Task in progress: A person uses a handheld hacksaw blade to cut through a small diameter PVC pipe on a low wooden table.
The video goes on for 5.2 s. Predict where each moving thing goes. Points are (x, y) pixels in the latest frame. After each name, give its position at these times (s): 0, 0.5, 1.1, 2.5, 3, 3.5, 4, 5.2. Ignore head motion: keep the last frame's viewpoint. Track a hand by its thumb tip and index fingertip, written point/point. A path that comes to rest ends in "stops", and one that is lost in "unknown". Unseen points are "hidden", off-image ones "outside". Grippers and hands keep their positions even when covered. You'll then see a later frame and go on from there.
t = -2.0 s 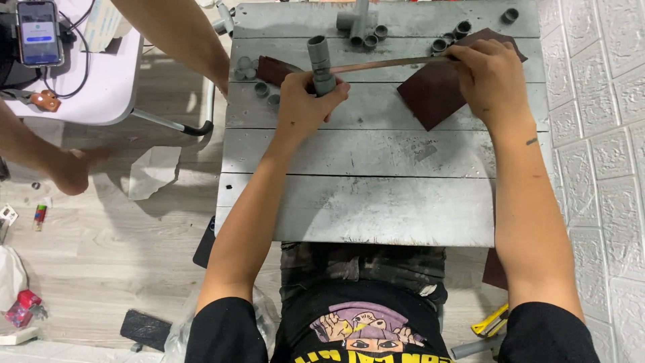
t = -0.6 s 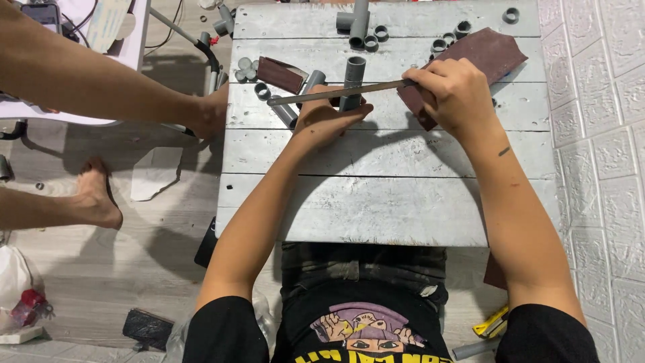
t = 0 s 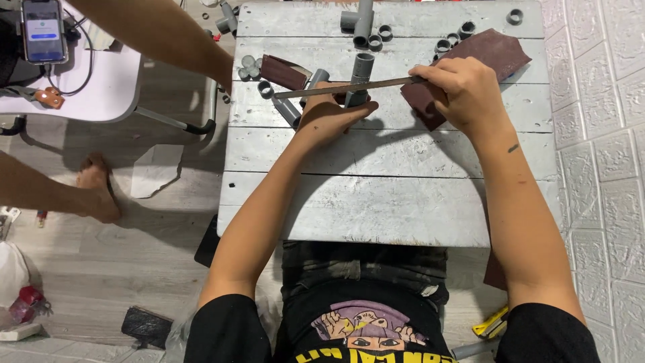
hacksaw blade: (353, 87) (354, 74) (367, 75) (355, 85) (352, 86) (367, 79) (340, 94) (355, 78)
gray PVC pipe with elbow fitting: (358, 89) (349, 83) (339, 80) (351, 87) (351, 87) (343, 84) (360, 93) (348, 83)
left hand: (376, 107)/(363, 106) (368, 102)/(362, 101) (358, 96)/(350, 97) (367, 105)/(355, 100) (369, 104)/(356, 99) (360, 100)/(348, 97) (376, 110)/(367, 112) (367, 99)/(355, 99)
right hand: (430, 84)/(416, 71) (433, 82)/(418, 68) (442, 78)/(427, 65) (427, 72)/(417, 70) (427, 74)/(415, 68) (443, 66)/(433, 58) (416, 78)/(408, 72) (434, 68)/(421, 62)

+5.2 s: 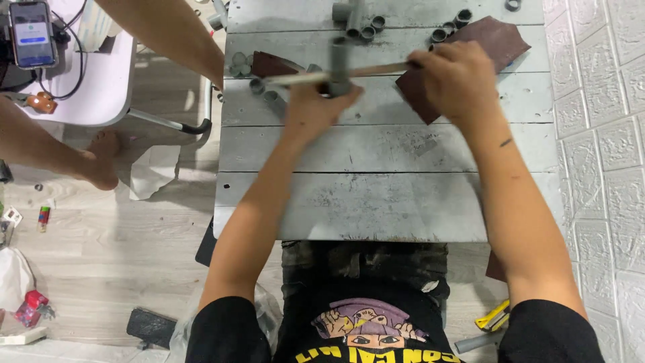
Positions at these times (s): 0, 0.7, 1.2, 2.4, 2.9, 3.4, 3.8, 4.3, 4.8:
hacksaw blade: (347, 74) (355, 67) (335, 81) (337, 84) (333, 88) (330, 77) (337, 77) (354, 63) (357, 66)
gray PVC pipe with elbow fitting: (340, 79) (327, 74) (350, 84) (343, 86) (342, 90) (318, 73) (328, 77) (313, 72) (315, 73)
left hand: (360, 95)/(347, 94) (351, 88)/(342, 88) (374, 99)/(358, 98) (358, 109)/(351, 102) (365, 110)/(351, 106) (337, 91)/(337, 80) (351, 92)/(343, 86) (337, 87)/(334, 80) (337, 86)/(333, 88)
right hand: (427, 60)/(414, 54) (431, 64)/(422, 51) (410, 67)/(404, 62) (407, 64)/(400, 68) (417, 73)/(405, 66) (410, 73)/(396, 63) (418, 70)/(403, 59) (435, 65)/(418, 54) (427, 71)/(421, 53)

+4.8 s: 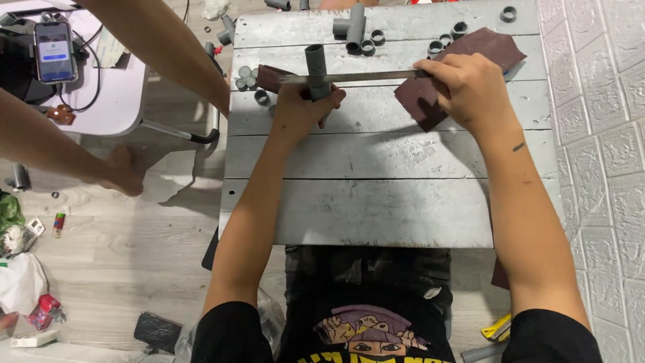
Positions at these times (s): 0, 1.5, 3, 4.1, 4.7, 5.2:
hacksaw blade: (359, 77) (337, 95) (339, 91) (324, 95) (324, 94) (338, 56)
gray PVC pipe with elbow fitting: (319, 83) (343, 97) (340, 98) (345, 99) (343, 99) (328, 72)
left hand: (340, 96)/(336, 97) (362, 117)/(353, 112) (357, 116)/(349, 106) (362, 119)/(350, 113) (356, 115)/(351, 110) (336, 88)/(317, 64)
right hand: (427, 81)/(420, 64) (404, 89)/(400, 78) (403, 88)/(407, 89) (400, 89)/(397, 83) (394, 91)/(396, 92) (400, 89)/(404, 90)

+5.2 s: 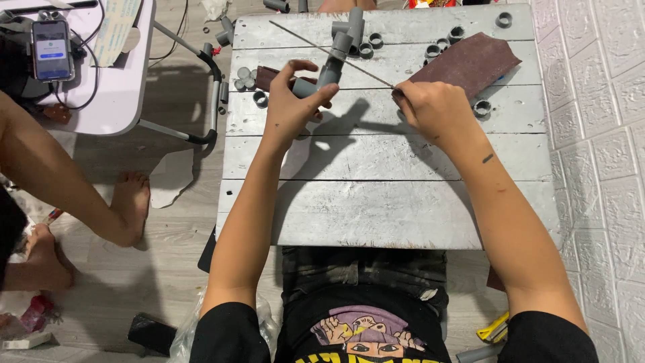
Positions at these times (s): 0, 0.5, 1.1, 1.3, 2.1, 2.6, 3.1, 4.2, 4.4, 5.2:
hacksaw blade: (339, 58) (346, 51) (391, 83) (394, 78) (374, 62) (371, 108) (369, 95) (365, 70) (369, 110) (367, 80)
gray PVC pipe with elbow fitting: (329, 75) (324, 59) (357, 70) (360, 81) (356, 79) (349, 75) stops
left hand: (336, 90)/(318, 67) (297, 46)/(309, 58) (338, 24)/(331, 20) (341, 26)/(332, 49) (344, 43)/(330, 50) (334, 40)/(325, 46) stops
right hand: (400, 92)/(404, 92) (389, 109)/(398, 111) (398, 150)/(401, 157) (395, 146)/(399, 152) (373, 122)/(381, 123) (376, 179)/(381, 180) (375, 166)/(376, 167) (369, 135)/(374, 127) (374, 178)/(380, 180) (373, 140)/(379, 131)

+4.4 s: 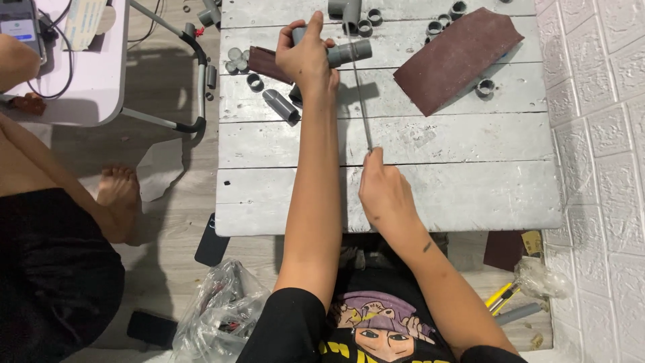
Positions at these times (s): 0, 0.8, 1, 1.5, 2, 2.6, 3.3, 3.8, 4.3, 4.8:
hacksaw blade: (360, 93) (357, 60) (356, 36) (363, 43) (359, 80) (359, 79) (353, 59) (358, 84) (355, 80) (358, 56)
left hand: (315, 15)/(305, 24) (319, 14)/(309, 21) (323, 13)/(313, 22) (327, 11)/(315, 18) (319, 13)/(309, 18) (315, 10)/(303, 16) (312, 11)/(301, 20) (315, 11)/(307, 20) (310, 12)/(300, 22) (315, 8)/(307, 19)
right hand: (367, 164)/(373, 166) (365, 124)/(371, 114) (362, 96)/(367, 89) (364, 100)/(372, 101) (369, 153)/(374, 153) (368, 154)/(374, 152) (364, 124)/(371, 125) (364, 152)/(370, 156) (364, 157)/(366, 157) (361, 129)/(368, 119)

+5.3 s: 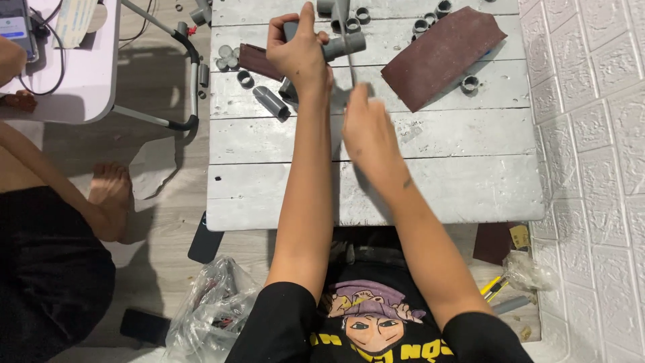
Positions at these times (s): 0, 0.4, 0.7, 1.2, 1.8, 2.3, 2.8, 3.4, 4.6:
hacksaw blade: (346, 44) (355, 39) (351, 71) (354, 46) (346, 54) (360, 25) (401, 108) (401, 127) (403, 147)
gray PVC pipe with elbow fitting: (332, 47) (340, 49) (330, 45) (336, 45) (329, 45) (345, 46) (372, 56) (357, 91) (357, 91)
left hand: (307, 7)/(301, 20) (320, 6)/(311, 21) (303, 8)/(297, 20) (312, 6)/(306, 19) (302, 8)/(296, 21) (323, 2)/(317, 17) (360, 11)/(353, 25) (348, 44)/(346, 30) (335, 219)/(328, 118)
right hand: (352, 103)/(358, 106) (358, 90)/(363, 90) (364, 144)/(367, 146) (361, 105)/(368, 94) (362, 124)/(363, 118) (365, 86)/(369, 85) (410, 186)/(416, 197) (415, 172)/(423, 152) (324, 96)/(279, 55)

